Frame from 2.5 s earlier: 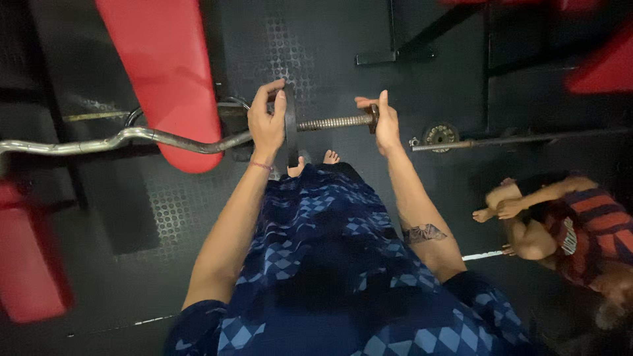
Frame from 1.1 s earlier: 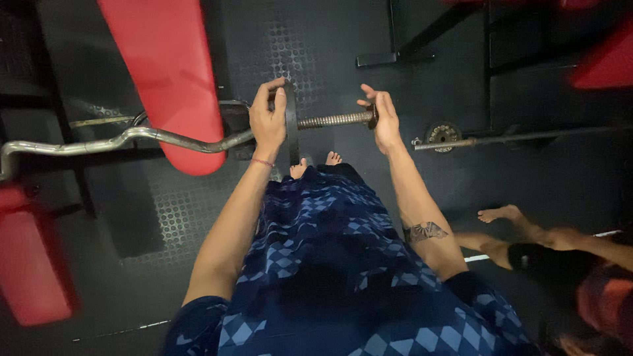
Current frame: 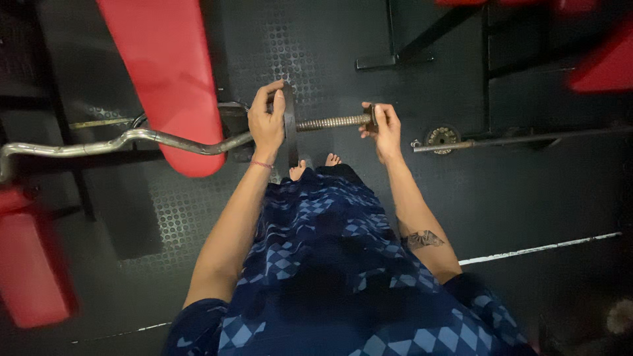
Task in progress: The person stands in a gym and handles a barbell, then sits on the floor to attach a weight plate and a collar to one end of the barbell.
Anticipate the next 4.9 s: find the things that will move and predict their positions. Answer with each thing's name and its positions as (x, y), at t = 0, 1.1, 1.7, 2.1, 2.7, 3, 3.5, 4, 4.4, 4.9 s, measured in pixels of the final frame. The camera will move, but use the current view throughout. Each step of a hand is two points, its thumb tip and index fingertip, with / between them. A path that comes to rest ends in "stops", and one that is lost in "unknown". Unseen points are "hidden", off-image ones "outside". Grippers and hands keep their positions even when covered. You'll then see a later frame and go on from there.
chrome EZ curl barbell: (140, 133) (138, 134) (138, 134) (136, 133) (134, 135) stops
right hand: (378, 106)/(371, 108) (395, 114)/(382, 104) (391, 102)/(373, 98) (407, 98)/(384, 87) (389, 101)/(390, 80) (380, 102)/(369, 92) (392, 112)/(382, 97) (385, 102)/(379, 83) (373, 103)/(361, 108) (374, 111)/(360, 104)

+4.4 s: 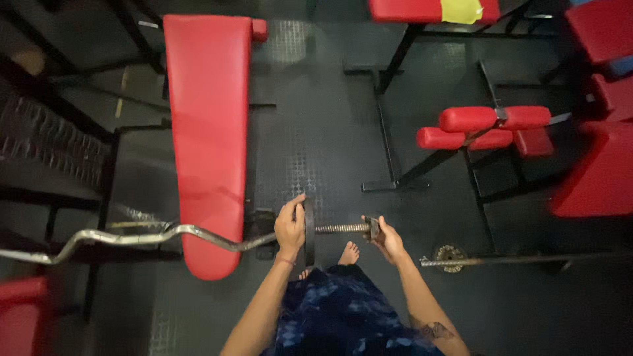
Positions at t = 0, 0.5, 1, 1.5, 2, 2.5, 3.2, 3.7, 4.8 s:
left hand: (298, 203)/(305, 198) (300, 204)/(305, 198) (299, 203)/(305, 196) (298, 206)/(305, 195) (298, 210)/(304, 195) (299, 209)/(304, 198) (312, 215)/(313, 203) (304, 208)/(313, 203) (303, 205)/(313, 203)
right hand: (376, 215)/(366, 219) (378, 222)/(365, 216) (377, 216)/(371, 235) (377, 224)/(367, 240) (376, 220)/(369, 221) (372, 214)/(368, 231) (377, 225)/(356, 241) (373, 213)/(359, 216) (371, 228)/(362, 220)

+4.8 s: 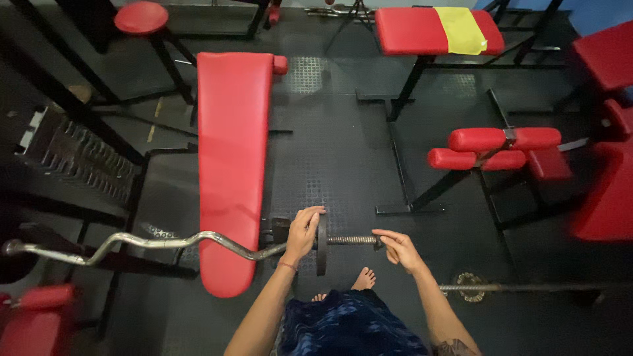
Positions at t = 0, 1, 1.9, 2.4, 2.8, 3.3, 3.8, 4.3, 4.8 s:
right hand: (382, 239)/(374, 231) (388, 236)/(376, 237) (385, 242)/(374, 247) (381, 237)/(375, 233) (380, 234)/(375, 237) (378, 228)/(380, 248) (377, 224)/(377, 247) (378, 229)/(377, 239) (377, 228)/(376, 239)

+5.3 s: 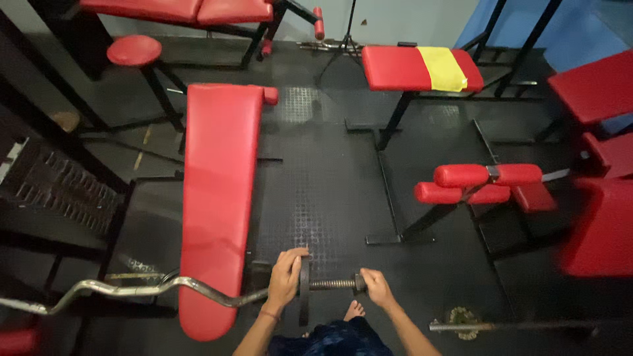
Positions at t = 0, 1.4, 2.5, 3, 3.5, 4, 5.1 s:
right hand: (362, 270)/(368, 279) (362, 269)/(367, 279) (361, 263)/(361, 274) (358, 267)/(360, 281) (360, 268)/(356, 276) (360, 270)/(366, 287) (359, 286)/(355, 273)

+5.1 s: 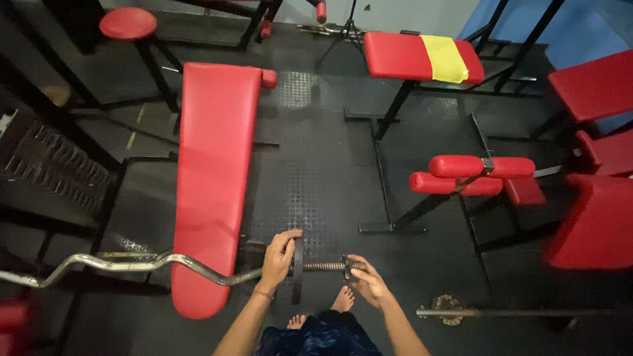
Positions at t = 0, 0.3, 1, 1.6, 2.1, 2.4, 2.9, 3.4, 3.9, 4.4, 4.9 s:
right hand: (351, 271)/(347, 258) (353, 266)/(345, 256) (350, 265)/(342, 258) (350, 259)/(339, 257) (353, 257)/(333, 257) (353, 254)/(333, 263) (354, 257)/(347, 286) (350, 255)/(333, 255) (351, 256)/(331, 255) (351, 260)/(328, 261) (350, 266)/(332, 287)

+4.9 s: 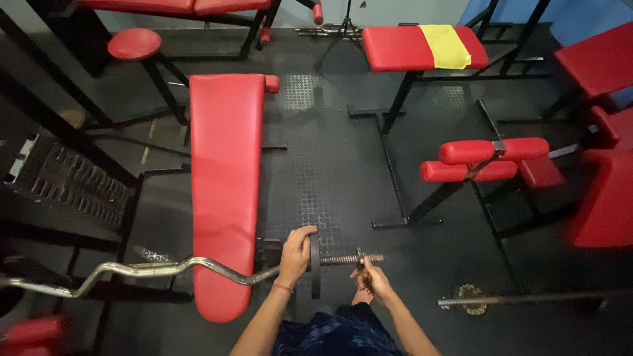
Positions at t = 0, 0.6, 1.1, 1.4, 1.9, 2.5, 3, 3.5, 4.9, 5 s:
right hand: (366, 258)/(350, 280) (356, 270)/(360, 268) (363, 246)/(354, 240) (368, 247)/(356, 243) (371, 268)/(361, 273) (360, 251)/(351, 243) (362, 250)/(356, 249) (364, 252)/(358, 248) (366, 259)/(355, 253) (365, 261)/(358, 251)

